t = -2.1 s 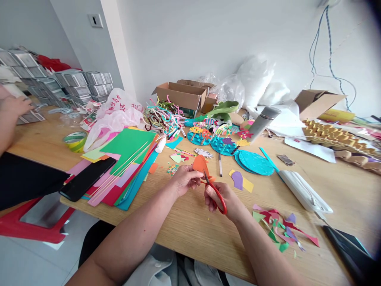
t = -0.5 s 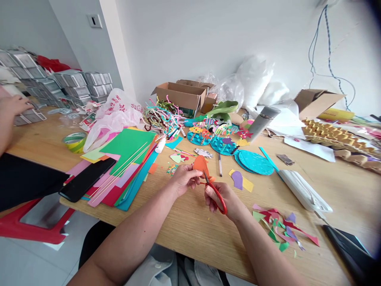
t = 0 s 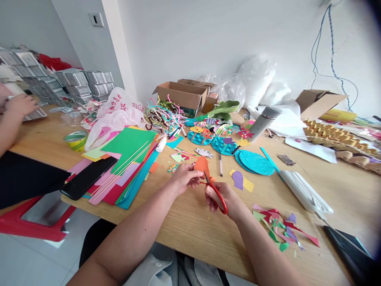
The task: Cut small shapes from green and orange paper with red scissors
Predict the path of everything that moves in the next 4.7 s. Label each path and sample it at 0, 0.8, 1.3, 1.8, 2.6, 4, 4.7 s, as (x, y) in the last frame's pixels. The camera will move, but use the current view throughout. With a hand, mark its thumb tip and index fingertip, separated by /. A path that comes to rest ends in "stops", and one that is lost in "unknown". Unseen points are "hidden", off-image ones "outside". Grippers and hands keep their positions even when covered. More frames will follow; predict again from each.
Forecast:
left hand: (205, 173)/(203, 175) (206, 174)/(203, 175) (206, 173)/(203, 175) (205, 173)/(203, 175) (205, 175)/(204, 176) (206, 175)/(203, 176) (204, 169)/(198, 168)

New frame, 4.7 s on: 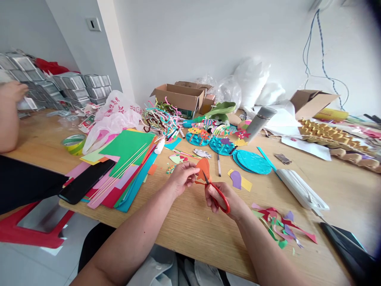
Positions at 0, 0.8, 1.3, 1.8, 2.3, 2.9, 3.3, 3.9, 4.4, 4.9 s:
orange paper piece: (203, 168) (203, 173) (202, 176) (202, 177) stops
left hand: (202, 170)/(196, 169) (204, 173)/(201, 173) (205, 176)/(201, 176) stops

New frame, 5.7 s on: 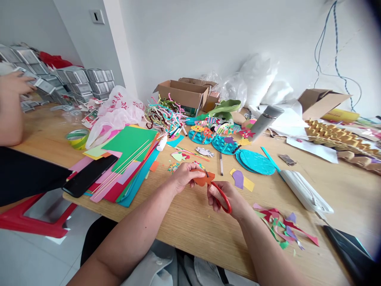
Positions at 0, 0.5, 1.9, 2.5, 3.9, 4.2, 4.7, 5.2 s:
orange paper piece: (204, 179) (204, 178) (202, 176) (200, 172) stops

